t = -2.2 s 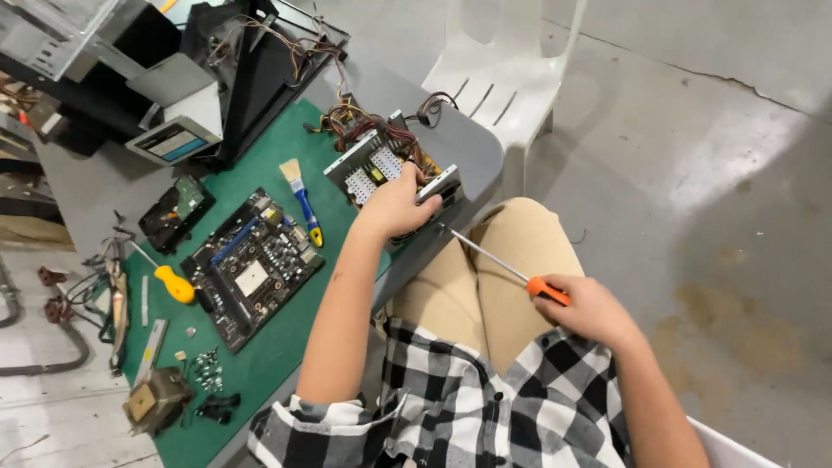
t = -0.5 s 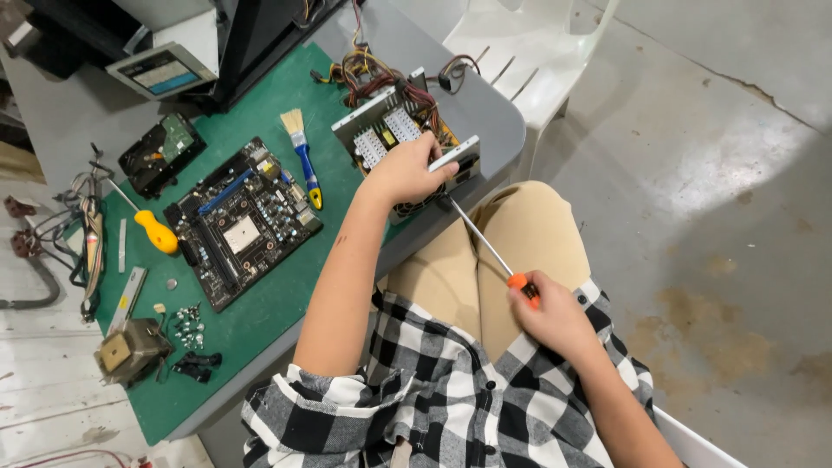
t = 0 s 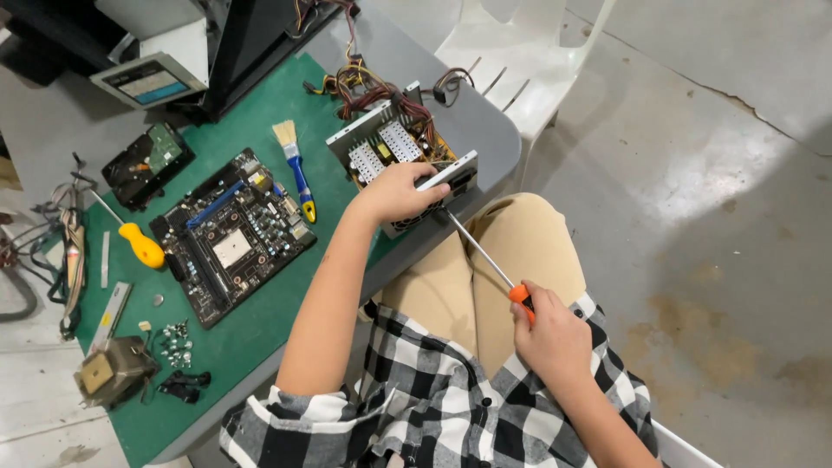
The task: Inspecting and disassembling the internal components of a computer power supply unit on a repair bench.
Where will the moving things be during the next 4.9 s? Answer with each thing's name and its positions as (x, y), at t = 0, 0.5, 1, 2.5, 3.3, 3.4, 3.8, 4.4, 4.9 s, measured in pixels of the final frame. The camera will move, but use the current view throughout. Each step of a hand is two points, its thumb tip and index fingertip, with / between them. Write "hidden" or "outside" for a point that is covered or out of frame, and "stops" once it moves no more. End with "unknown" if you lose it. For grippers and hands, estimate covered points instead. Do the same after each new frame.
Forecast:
orange-handled screwdriver: (517, 292) (516, 288) (505, 298) (541, 289) (513, 213) (518, 217) stops
power supply unit with cables: (402, 162) (397, 160) (398, 164) (399, 168) (413, 180) (413, 180) (412, 180) (408, 174) (406, 177)
left hand: (447, 188)/(441, 186) (443, 188)/(438, 185) (441, 185)/(439, 182) (428, 199)/(421, 166) (422, 234)/(398, 220) (421, 234)/(397, 220) (413, 231)/(392, 217) (408, 225)/(397, 208) (349, 207)/(355, 192)
right hand: (513, 306)/(527, 287) (503, 311)/(517, 277) (508, 295)/(504, 308) (541, 301)/(528, 267) (497, 210)/(502, 199) (504, 214)/(509, 205) (502, 217)/(507, 208) (504, 213)/(507, 208) (510, 215)/(511, 207)

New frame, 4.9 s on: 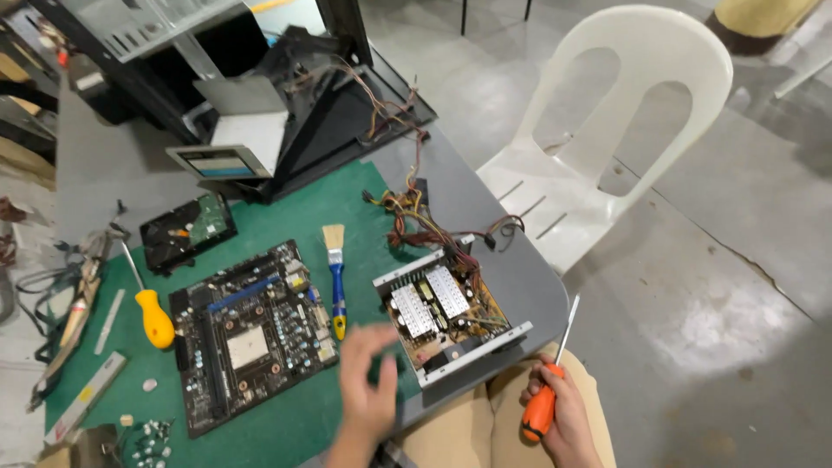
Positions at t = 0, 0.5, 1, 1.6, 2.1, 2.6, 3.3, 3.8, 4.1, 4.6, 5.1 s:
left hand: (391, 356)/(400, 338) (458, 236)/(450, 246) (459, 243)/(449, 240) (461, 241)/(447, 234) (460, 241)/(443, 237) (462, 240)/(459, 231) (457, 239)/(463, 228) (461, 240)/(458, 217) (456, 244)/(457, 239) (443, 255)/(454, 252) (450, 273)/(457, 247)

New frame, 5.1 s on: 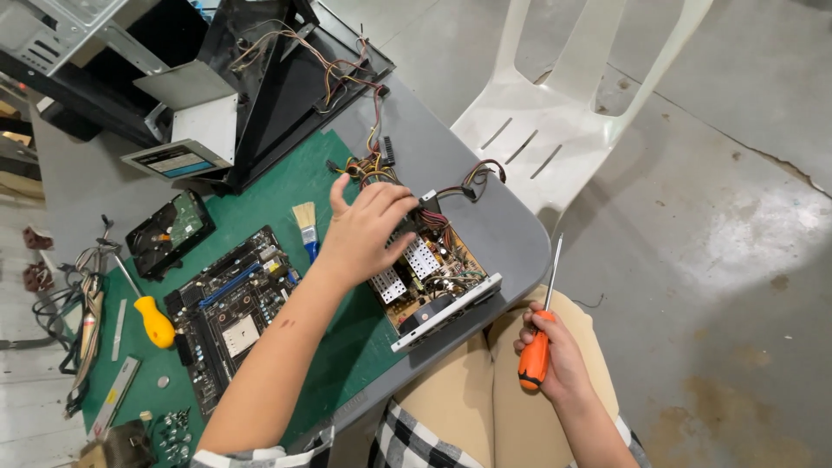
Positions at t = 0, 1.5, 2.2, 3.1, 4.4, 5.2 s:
orange-handled screwdriver: (545, 316) (547, 319) (359, 387) (339, 313) (357, 348) (348, 363)
left hand: (412, 233)/(413, 205) (416, 249)/(422, 206) (215, 449)/(208, 432) (180, 440)/(127, 441) (364, 273)/(358, 237) (371, 265)/(349, 235)
right hand: (534, 317)/(534, 309) (534, 319)/(535, 310) (363, 402)/(352, 368) (351, 378)/(341, 353) (360, 385)/(351, 378) (351, 382)/(343, 379)

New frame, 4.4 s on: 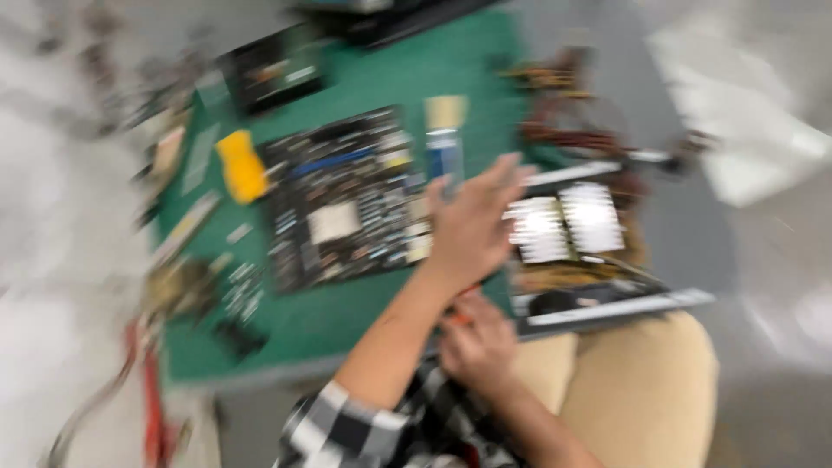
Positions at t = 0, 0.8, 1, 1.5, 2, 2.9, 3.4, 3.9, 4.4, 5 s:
orange-handled screwdriver: (462, 292) (453, 310) (454, 254) (467, 252) (470, 318) stops
grey metal power supply cover: outside outside outside outside outside (737, 223) (631, 221) (613, 222) (644, 253) (624, 229)
left hand: (509, 218)/(530, 177) (523, 213)/(527, 171) (484, 174)/(492, 123) outside outside (602, 246)/(579, 122) (542, 230)/(524, 156) (522, 225)/(512, 153) (557, 349)/(513, 198) (530, 334)/(534, 169)
right hand: (450, 330)/(443, 319) (450, 327)/(441, 320) (444, 329)/(435, 321) (453, 334)/(442, 322) (478, 359)/(489, 340) outside (723, 221)/(745, 198) (722, 210)/(743, 209) (763, 370)/(766, 194) (773, 292)/(753, 181)

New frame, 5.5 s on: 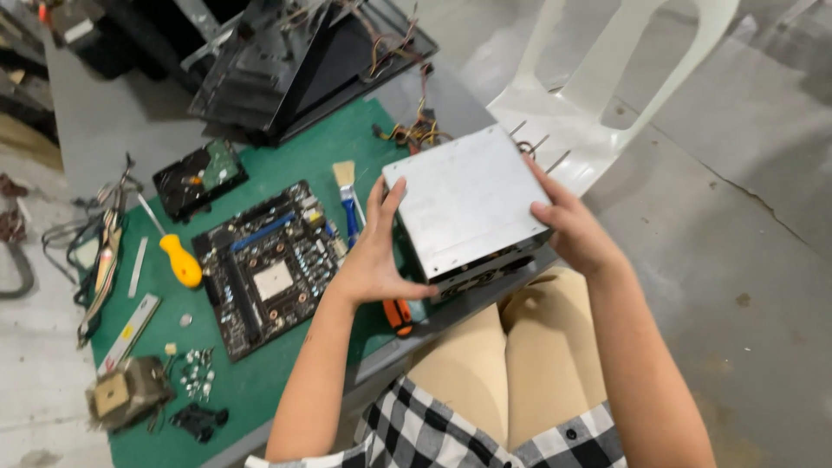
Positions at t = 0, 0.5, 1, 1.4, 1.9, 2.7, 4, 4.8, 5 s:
power supply unit with cables: (474, 254) (474, 254) (474, 254) (474, 254) (474, 254) (474, 254) (474, 254) (469, 234) (469, 235)
grey metal power supply cover: (468, 202) (466, 215) (465, 214) (465, 214) (464, 215) (482, 220) (473, 221) stops
left hand: (434, 299)/(403, 183) (434, 306)/(407, 203) (441, 303)/(407, 201) (438, 304)/(409, 202) (434, 298)/(400, 210) (415, 236)/(383, 216) (416, 240)/(401, 230) (413, 245)/(399, 222) (413, 245)/(397, 221)
right hand: (532, 210)/(525, 159) (525, 218)/(516, 176) (525, 217)/(518, 179) (521, 217)/(513, 181) (522, 216)/(508, 203) (541, 208)/(518, 208) (524, 215)/(511, 210) (525, 211)/(517, 224) (526, 212)/(517, 225)

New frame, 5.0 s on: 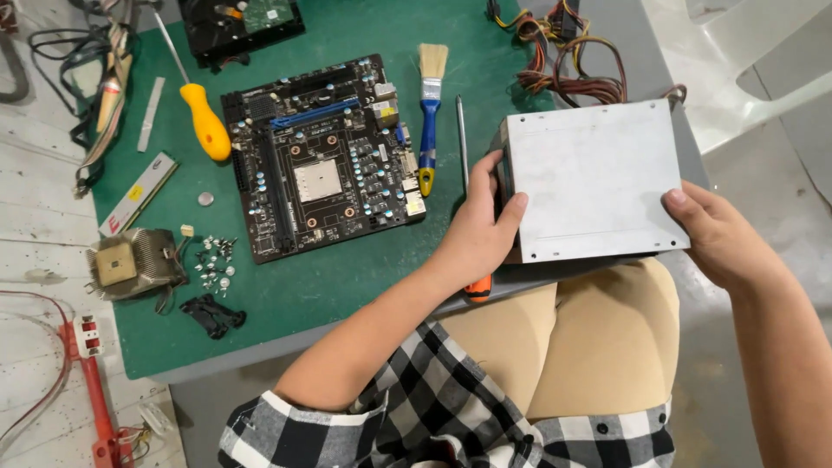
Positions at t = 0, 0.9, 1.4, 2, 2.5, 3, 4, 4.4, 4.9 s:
power supply unit with cables: (588, 198) (611, 191) (611, 168) (614, 167) (637, 184) (659, 199) (634, 190) (624, 197) (598, 207)
grey metal power supply cover: (594, 182) (596, 181) (595, 183) (593, 189) (598, 188) (611, 197) (596, 184) (595, 187) (581, 196)
left hand: (521, 195)/(500, 153) (519, 197)/(495, 149) (519, 124)/(523, 122) (512, 142)/(510, 138) (530, 127)/(542, 116) (615, 145)/(580, 118) (556, 178)/(516, 121) (554, 180)/(522, 120) (549, 185)/(503, 130)
right hand: (671, 189)/(638, 198) (663, 186)/(637, 171) (678, 142)/(681, 107) (658, 121)/(640, 123) (664, 117)/(641, 117) (657, 161)/(667, 108) (678, 139)/(660, 112) (672, 140)/(656, 115) (661, 146)/(649, 123)

